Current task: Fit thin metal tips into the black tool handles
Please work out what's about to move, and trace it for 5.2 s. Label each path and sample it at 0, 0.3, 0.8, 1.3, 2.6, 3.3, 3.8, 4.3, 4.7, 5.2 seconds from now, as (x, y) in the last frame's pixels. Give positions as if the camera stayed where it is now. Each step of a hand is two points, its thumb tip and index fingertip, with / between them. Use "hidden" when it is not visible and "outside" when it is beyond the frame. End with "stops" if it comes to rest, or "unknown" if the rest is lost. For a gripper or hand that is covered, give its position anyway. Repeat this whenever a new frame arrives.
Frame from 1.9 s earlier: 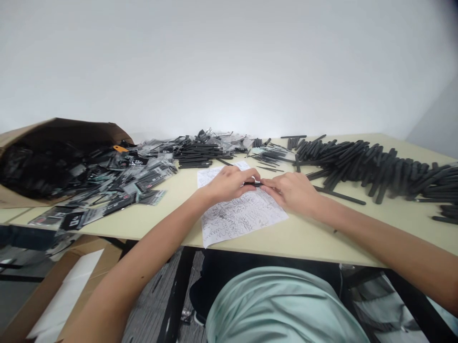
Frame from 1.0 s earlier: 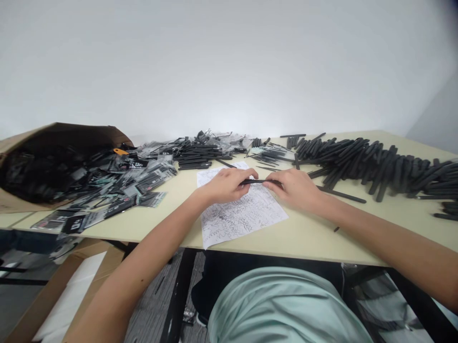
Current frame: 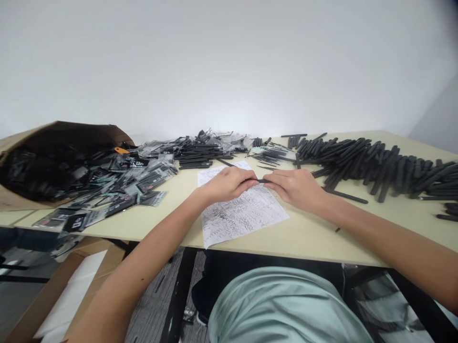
left hand: (258, 183)/(255, 186) (259, 186)/(259, 180) (260, 182)/(255, 186) (261, 185)/(259, 183) (261, 185)/(258, 186) (262, 189)/(262, 183) (261, 186)/(258, 188) (262, 186)/(252, 193) (261, 184)/(251, 193) (258, 183)/(247, 191)
right hand: (266, 184)/(265, 182) (266, 184)/(265, 185) (266, 185)/(264, 184) (266, 185)/(262, 185) (265, 187)/(264, 188) (265, 188)/(267, 193) (266, 187)/(266, 190) (266, 188)/(266, 188) stops

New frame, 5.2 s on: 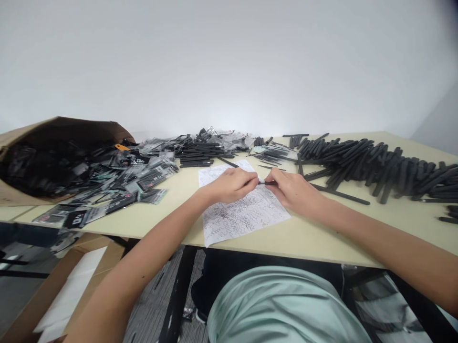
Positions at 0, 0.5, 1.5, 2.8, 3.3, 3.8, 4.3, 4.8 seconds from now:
black pen-like handle barrel: (270, 183) (280, 177) (289, 171) (292, 168) (290, 167) (288, 166) (289, 167) (289, 170)
black handle front section: (255, 183) (244, 176) (243, 168) (244, 178) (242, 174) (239, 166) stops
left hand: (259, 182)/(248, 191) (256, 179)/(251, 182) (250, 170)/(247, 172) (253, 180)/(247, 183) (249, 175)/(245, 177) (245, 167)/(246, 167) stops
right hand: (268, 187)/(267, 185) (272, 176)/(273, 179) (281, 172)/(280, 173) (288, 171)/(289, 173) (288, 168)/(287, 170) (282, 168)/(283, 170) (281, 169)/(277, 170) (281, 170)/(276, 174)

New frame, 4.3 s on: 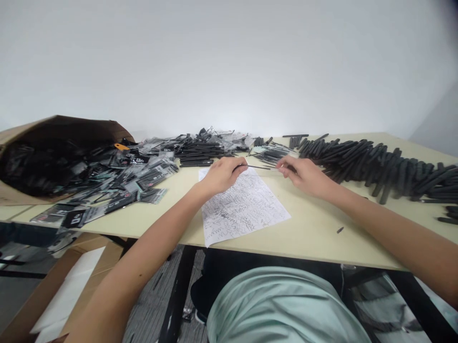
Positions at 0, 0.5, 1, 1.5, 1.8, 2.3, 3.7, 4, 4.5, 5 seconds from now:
black pen-like handle barrel: (290, 167) (290, 170) (290, 173) (288, 174) (285, 176) (273, 185) (284, 179) (286, 169) (283, 173) (280, 178)
black handle front section: (239, 167) (237, 165) (237, 166) (240, 174) (246, 177) (253, 184) (251, 176) (246, 169) (247, 172) (249, 175)
thin metal tip rod: (261, 168) (259, 167) (259, 169) (257, 174) (255, 176) (263, 182) (263, 175) (257, 168) (257, 171) (259, 175)
left hand: (246, 166)/(246, 171) (246, 166)/(246, 168) (247, 168)/(246, 169) (250, 177)/(250, 176) (255, 183)/(256, 172) (261, 191)/(267, 173) (260, 178)/(259, 177) (252, 170)/(253, 170) (253, 173)/(254, 173) (255, 176)/(256, 177)
right hand: (282, 169)/(278, 170) (282, 170)/(277, 174) (282, 172)/(276, 177) (281, 172)/(276, 176) (275, 177)/(271, 180) (262, 188)/(261, 187) (274, 183)/(270, 164) (283, 171)/(277, 169) (276, 174)/(273, 173) (274, 180)/(272, 176)

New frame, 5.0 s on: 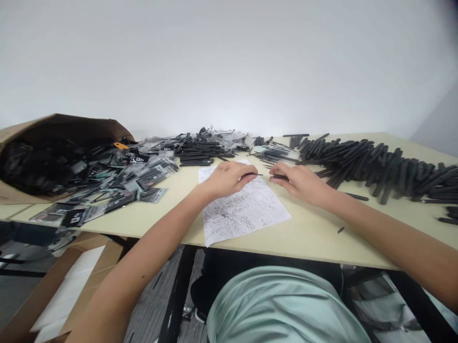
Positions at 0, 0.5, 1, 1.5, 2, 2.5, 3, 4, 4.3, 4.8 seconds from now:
black pen-like handle barrel: (281, 177) (270, 181) (270, 179) (267, 179) (266, 169) (267, 164) (267, 166) (265, 171) stops
black handle front section: (249, 174) (253, 180) (252, 178) (251, 178) (245, 171) (244, 167) (245, 168) (244, 172) stops
left hand: (255, 176)/(257, 177) (263, 184)/(258, 182) (264, 183)/(259, 179) (264, 185)/(261, 180) (258, 174)/(254, 170) (256, 170)/(252, 166) (257, 172)/(253, 168) (258, 177)/(252, 171) stops
right hand: (274, 179)/(272, 176) (270, 185)/(264, 181) (272, 183)/(268, 180) (271, 180)/(269, 183) (280, 165)/(279, 175) (280, 165)/(278, 161) (280, 164)/(277, 167) (278, 167)/(280, 181) (276, 169)/(275, 171) (277, 168)/(289, 191)

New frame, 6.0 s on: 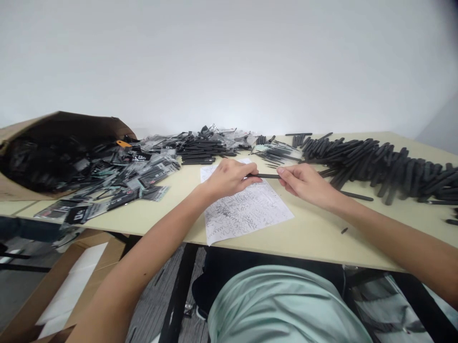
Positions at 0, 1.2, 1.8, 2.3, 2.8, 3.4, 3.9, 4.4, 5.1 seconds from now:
black pen-like handle: hidden hidden hidden (207, 161) (206, 159) (214, 142) (263, 178) (259, 184) (265, 180)
left hand: (263, 180)/(253, 177) (256, 177)/(253, 173) (213, 164)/(214, 160) (205, 168)/(211, 162) (209, 162)/(216, 158) (219, 141)/(212, 138) (270, 181)/(258, 174) (264, 190)/(261, 184) (260, 180)/(271, 173)
right hand: (275, 168)/(286, 189) (277, 178)/(274, 181) (323, 143)/(323, 141) (344, 151)/(347, 147) (334, 155)/(345, 146) (291, 167)/(291, 152) (269, 186)/(262, 184) (271, 189)/(263, 190) (270, 185)/(265, 177)

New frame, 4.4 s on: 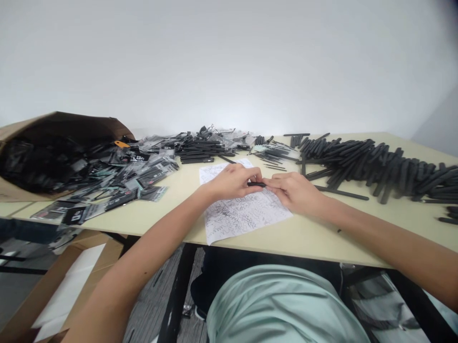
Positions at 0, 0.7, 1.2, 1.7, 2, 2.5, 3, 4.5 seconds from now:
black pen-like handle: (258, 184) (264, 180) (260, 184) (264, 183) (260, 181) (259, 182) (268, 183) (263, 183)
left hand: (263, 190)/(259, 184) (258, 180)/(269, 173) (263, 188)/(261, 186) (264, 183)/(256, 190) (263, 185)/(263, 179) (264, 187)/(261, 185) (264, 182)/(255, 187) (263, 185)/(249, 192)
right hand: (269, 189)/(262, 190) (269, 185)/(263, 177) (266, 187)/(266, 191) (266, 186)/(268, 188) (269, 185)/(266, 188) (267, 187)/(265, 187) (266, 188)/(267, 184) (267, 188)/(265, 191)

